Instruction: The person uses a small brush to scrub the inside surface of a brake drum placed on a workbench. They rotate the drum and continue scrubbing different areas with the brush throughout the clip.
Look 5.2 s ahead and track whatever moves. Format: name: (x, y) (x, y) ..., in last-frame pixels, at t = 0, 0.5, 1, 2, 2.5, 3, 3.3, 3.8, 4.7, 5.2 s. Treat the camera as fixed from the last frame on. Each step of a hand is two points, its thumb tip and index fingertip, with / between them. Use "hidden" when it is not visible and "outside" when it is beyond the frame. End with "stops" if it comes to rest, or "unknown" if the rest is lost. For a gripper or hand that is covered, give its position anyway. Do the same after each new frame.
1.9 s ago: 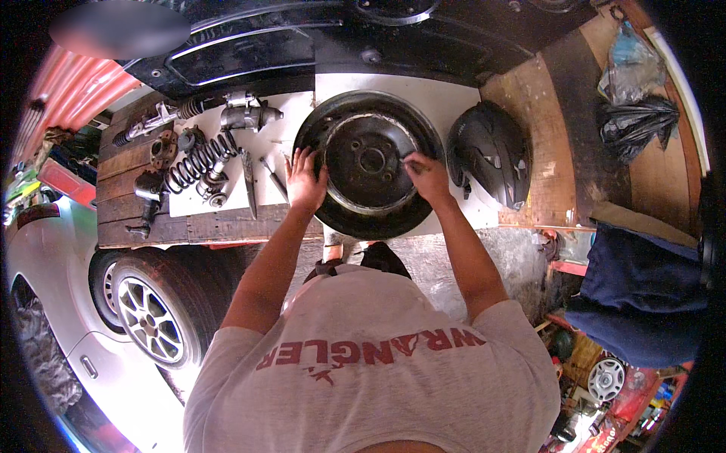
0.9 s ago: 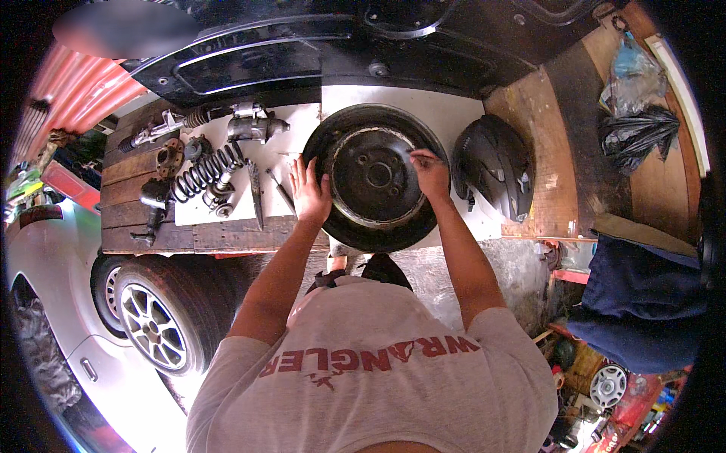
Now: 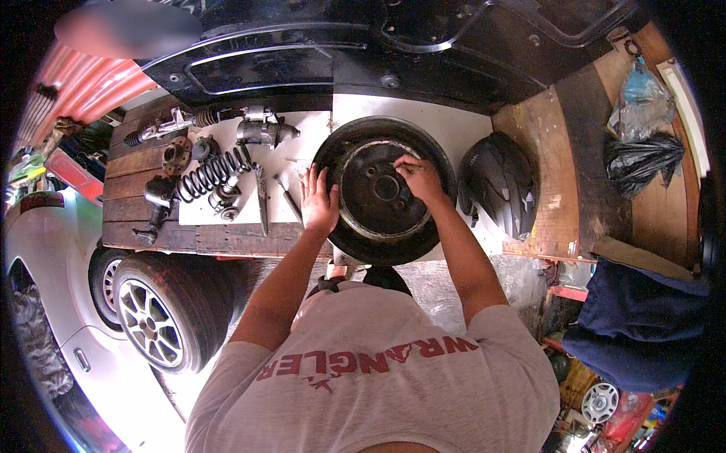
small thin wooden-handled brush: (406, 165) (417, 159) (412, 164) (403, 162) (389, 159) (391, 145) (387, 152) (398, 151) (418, 148) (419, 159)
right hand: (398, 169)/(398, 165) (409, 165)/(408, 160) (407, 168)/(407, 164) (395, 168)/(394, 167) (386, 164)/(387, 159) (382, 158)/(383, 153) (382, 165)/(381, 161) (387, 165)/(386, 161) (408, 155)/(411, 152) (411, 166)/(411, 160)

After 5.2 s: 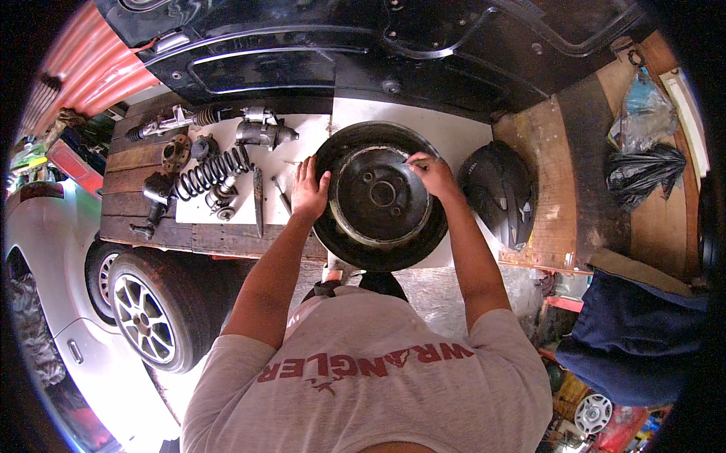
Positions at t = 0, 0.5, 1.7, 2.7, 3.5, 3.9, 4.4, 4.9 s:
small thin wooden-handled brush: (416, 165) (416, 183) (410, 167) (374, 179) (378, 178) (390, 182) (383, 176) (373, 182)
right hand: (408, 172)/(409, 166) (414, 187)/(414, 184) (396, 176)/(398, 172) (372, 177)/(371, 172) (367, 186)/(367, 181) (378, 192)/(378, 187) (376, 179)/(378, 173) (375, 187)/(371, 180)

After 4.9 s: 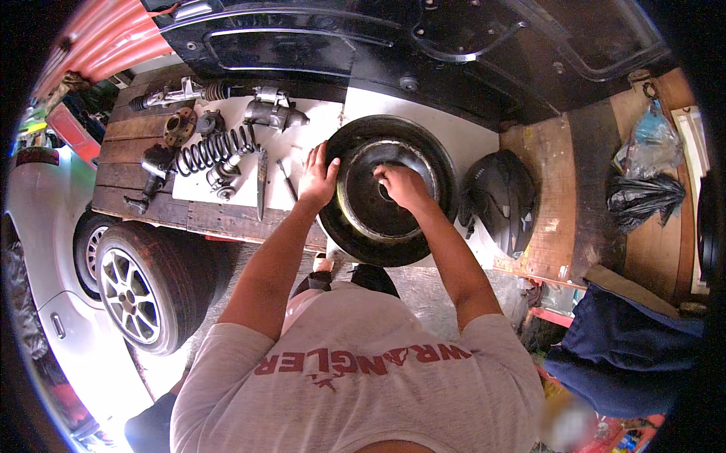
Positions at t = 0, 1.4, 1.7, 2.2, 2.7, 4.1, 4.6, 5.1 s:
small thin wooden-handled brush: (381, 176) (386, 155) (379, 164) (375, 170) (377, 198) (390, 200) (436, 176) (462, 163)
left hand: (338, 160)/(321, 143) (339, 159)/(322, 142) (338, 159)/(321, 142) (337, 159)/(321, 141) (337, 161)/(321, 144) (329, 162)/(313, 143) (316, 199)/(296, 186) (304, 204)/(298, 195)
right hand: (383, 180)/(379, 173) (377, 173)/(378, 168) (378, 176)/(379, 169) (374, 179)/(376, 173) (374, 202)/(377, 197) (382, 207)/(382, 204) (418, 178)/(417, 173) (448, 158)/(446, 155)

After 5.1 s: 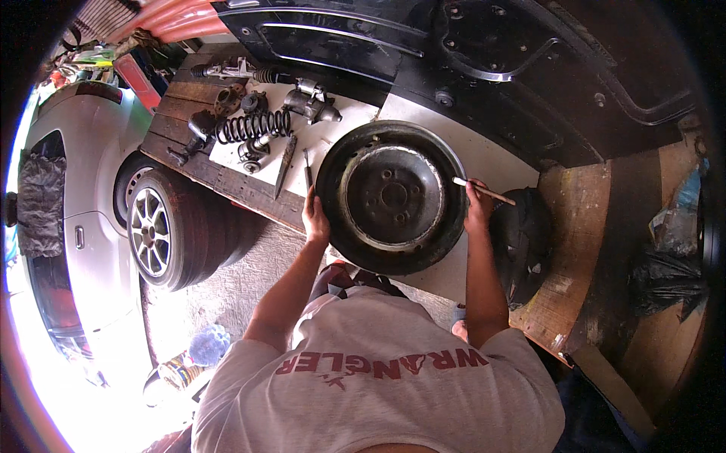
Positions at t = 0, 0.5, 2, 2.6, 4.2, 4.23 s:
black metal brake drum: (391, 198) (373, 179) (372, 192) (370, 190) (389, 196) (389, 196)
small thin wooden-handled brush: (484, 191) (453, 214) (431, 134) (388, 151) (273, 174) (273, 174)
wooden wire brush: (286, 165) (286, 165) (286, 165) (286, 165) (312, 167) (312, 167)
left hand: (316, 194)/(315, 185) (301, 142)/(300, 136) (301, 170)/(295, 160) (285, 174)/(285, 167) (242, 189)/(249, 189) (242, 190)/(248, 190)
right hand: (470, 183)/(470, 180) (441, 200)/(441, 199) (413, 136)/(414, 132) (378, 165)/(376, 156) (296, 188)/(312, 180) (296, 188)/(312, 180)

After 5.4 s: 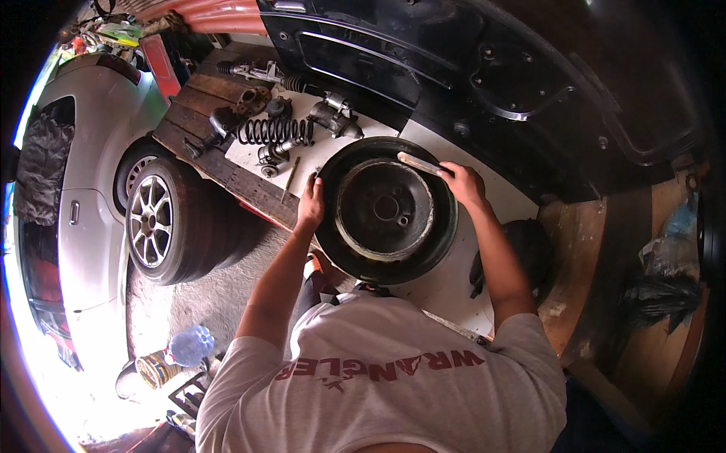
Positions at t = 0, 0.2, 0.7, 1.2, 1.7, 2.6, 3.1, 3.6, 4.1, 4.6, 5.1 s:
wooden wire brush: (422, 164) (408, 156) (392, 154) (383, 153) (383, 155) (392, 154) (392, 154) (390, 149) (402, 148) (398, 154) (403, 156)
left hand: (316, 178)/(311, 173) (322, 181)/(313, 174) (319, 184)/(311, 174) (321, 183)/(313, 173) (323, 184)/(313, 175) (325, 183)/(315, 173) (322, 183)/(314, 175) (321, 182)/(314, 174) (312, 158)/(326, 154) (332, 168)/(331, 155) (335, 162)/(332, 150)
right hand: (439, 171)/(443, 163) (425, 159)/(427, 152) (411, 159)/(414, 152) (404, 158)/(406, 151) (402, 158)/(408, 151) (409, 158)/(417, 151) (409, 161)/(418, 156) (405, 157)/(414, 154) (416, 160)/(426, 159) (410, 169)/(420, 173) (413, 173)/(426, 174)

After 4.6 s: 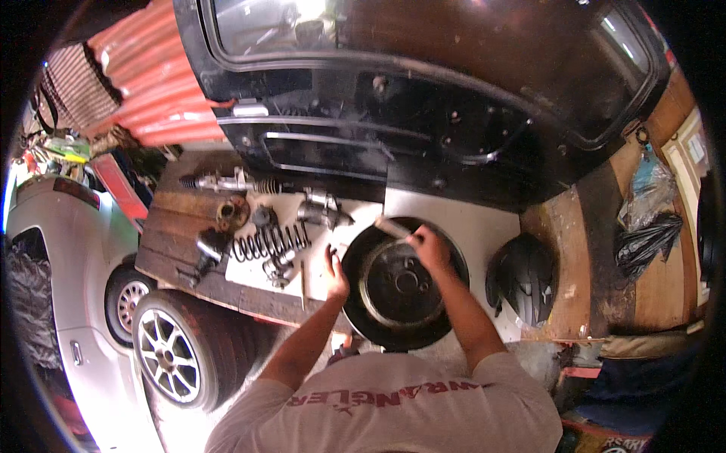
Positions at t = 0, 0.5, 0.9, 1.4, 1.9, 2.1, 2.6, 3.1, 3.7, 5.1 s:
wooden wire brush: (397, 231) (401, 230) (443, 240) (452, 247) (438, 246) (458, 275) (455, 276) (449, 261) (448, 253) (449, 260)
left hand: (339, 261)/(331, 248) (339, 255)/(330, 244) (339, 254)/(330, 244) (361, 240)/(350, 227) (378, 251)/(364, 225) (378, 252)/(364, 227) (376, 250)/(362, 226) (378, 252)/(364, 225) (377, 248)/(362, 224) (366, 254)/(353, 230)
right hand: (409, 238)/(417, 237) (412, 240)/(422, 235) (448, 252)/(458, 248) (461, 259)/(470, 256) (448, 257)/(458, 257) (464, 289)/(474, 290) (462, 289)/(470, 292) (456, 279)/(458, 267) (457, 267)/(456, 257) (457, 274)/(457, 263)

